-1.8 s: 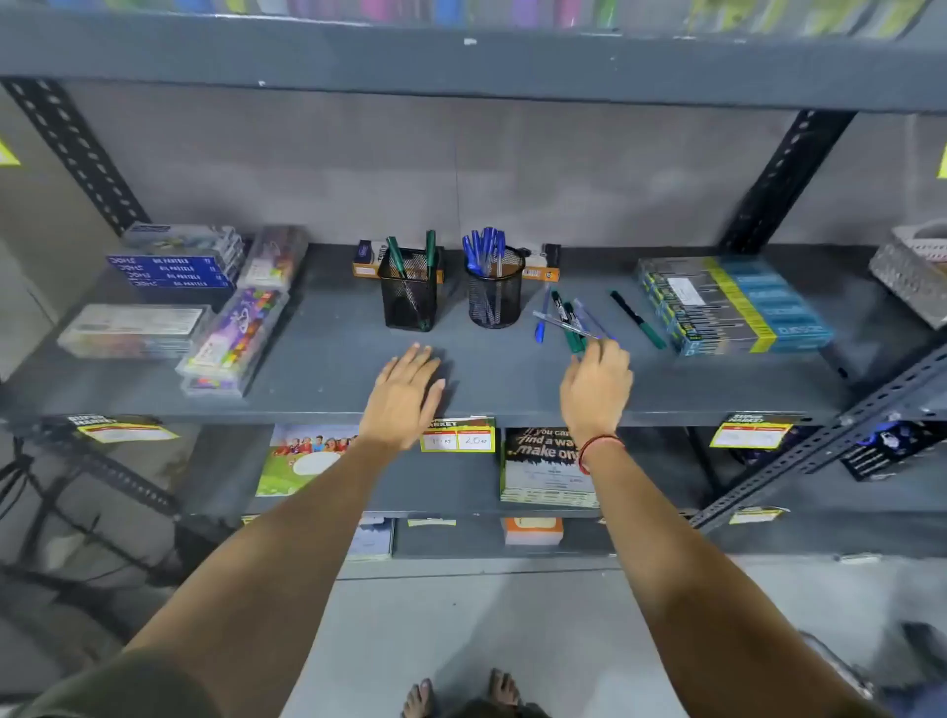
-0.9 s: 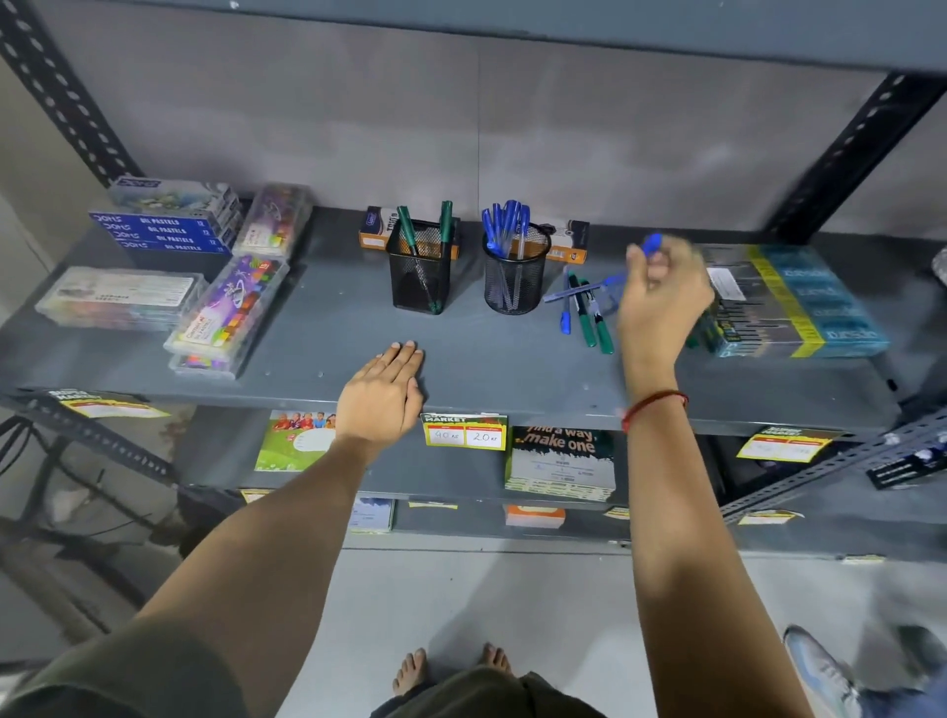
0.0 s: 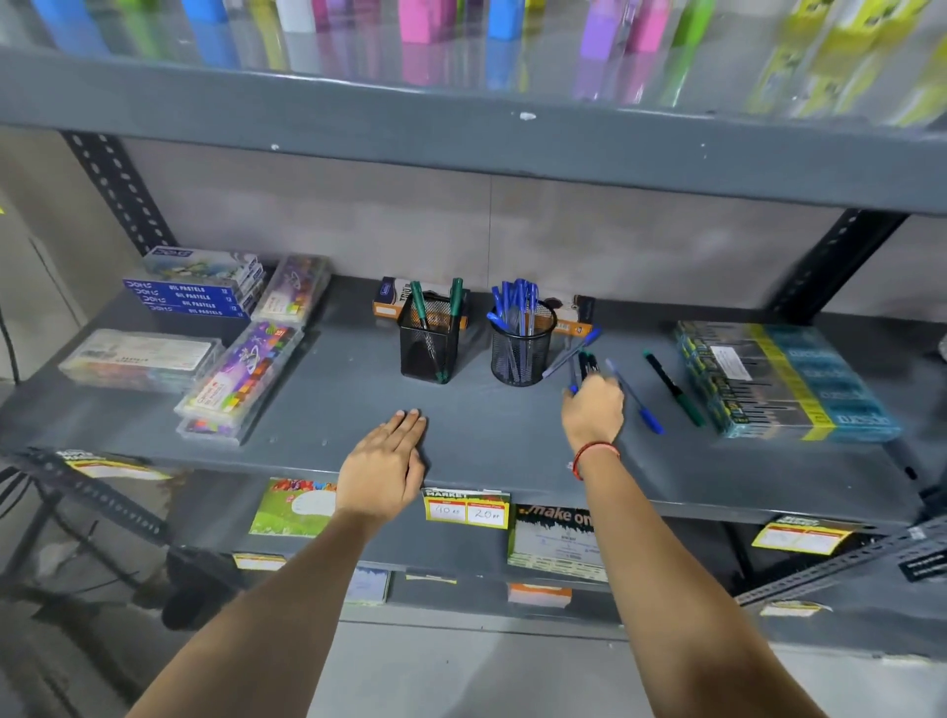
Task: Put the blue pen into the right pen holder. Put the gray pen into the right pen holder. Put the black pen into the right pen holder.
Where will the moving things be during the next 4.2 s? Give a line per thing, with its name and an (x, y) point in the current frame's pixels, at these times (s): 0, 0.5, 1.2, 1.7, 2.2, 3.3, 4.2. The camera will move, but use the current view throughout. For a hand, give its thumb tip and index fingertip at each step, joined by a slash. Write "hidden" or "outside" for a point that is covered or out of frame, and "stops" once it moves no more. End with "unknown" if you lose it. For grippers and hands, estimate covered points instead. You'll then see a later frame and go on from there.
blue ballpoint pen: (574, 376) (573, 377) (538, 287) hidden hidden hidden hidden
gray pen with blue cap: (571, 354) (571, 354) (571, 354) (559, 369) (563, 366) hidden hidden
blue-capped pen: (633, 397) (633, 397) hidden hidden hidden (625, 382) (596, 264)
right hand: (569, 390)/(584, 391) (582, 395)/(591, 392) (539, 258)/(544, 265) (575, 338)/(588, 339) (571, 331)/(583, 330) (644, 399)/(662, 396) (623, 238)/(624, 237)

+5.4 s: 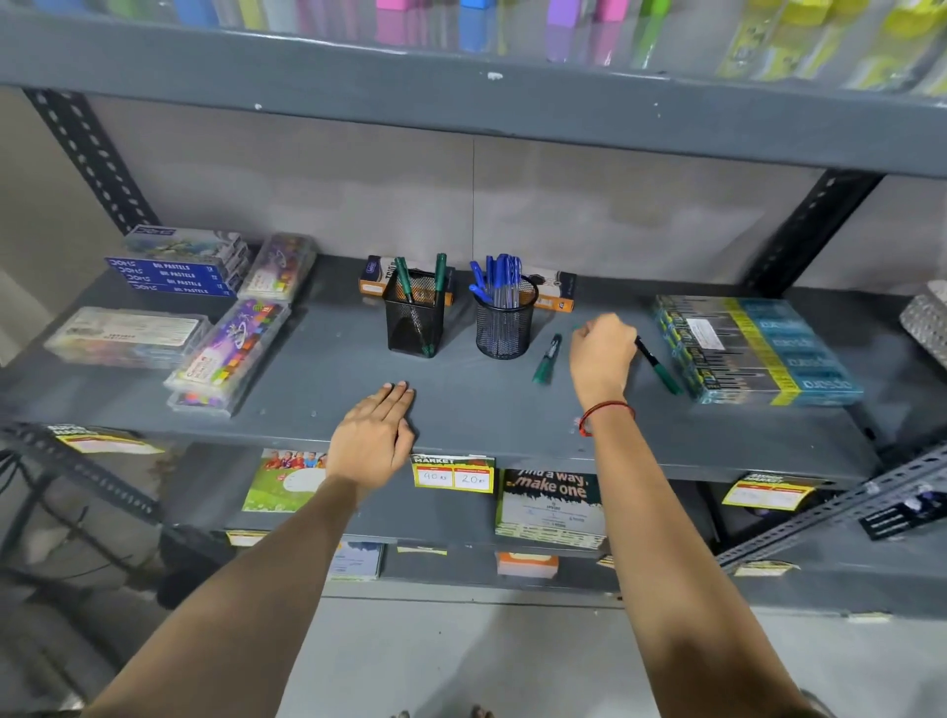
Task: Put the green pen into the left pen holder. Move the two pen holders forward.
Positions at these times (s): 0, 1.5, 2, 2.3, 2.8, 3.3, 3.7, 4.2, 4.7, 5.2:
green pen: (549, 358) (434, 270) hidden hidden hidden hidden hidden hidden hidden hidden
green pen: (586, 359) (586, 359) (581, 348) (585, 354) (504, 233) (436, 277) hidden hidden hidden hidden
dark green pen: (657, 366) (657, 366) (657, 366) (657, 366) (657, 366) (657, 366) (671, 371) (645, 356) (541, 233) (423, 266)
right hand: (593, 332)/(589, 340) (444, 243)/(449, 237) (578, 365)/(600, 365) (603, 376)/(613, 376) (512, 214)/(522, 210) (448, 256)/(458, 241) (617, 340)/(628, 330) (655, 386)/(661, 378) (569, 194)/(570, 194) (437, 251)/(447, 236)

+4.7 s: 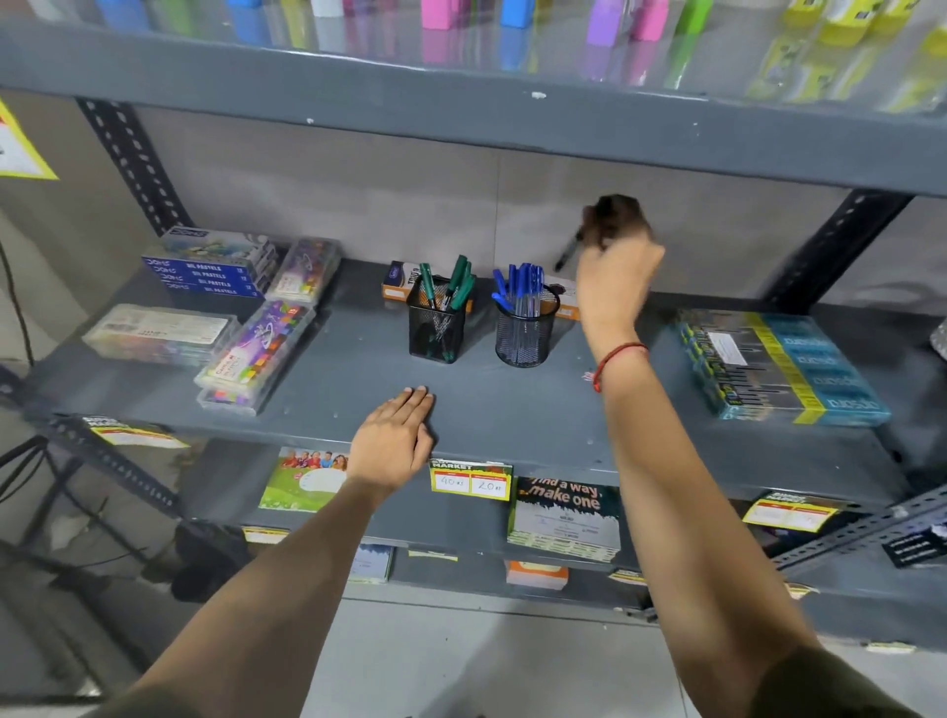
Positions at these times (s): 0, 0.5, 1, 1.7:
dark green pen: (574, 246) (455, 280) hidden hidden
square black mesh pen holder: (436, 324) (436, 324) (439, 320) (423, 353)
round black mesh pen holder: (524, 330) (524, 330) (519, 325) (534, 371)
left hand: (423, 425)/(425, 407) (425, 416)/(428, 397) (469, 326)/(394, 286) (453, 349)/(398, 330)
right hand: (597, 207)/(597, 206) (462, 259)/(472, 244) (488, 317)/(558, 287) (512, 362)/(571, 326)

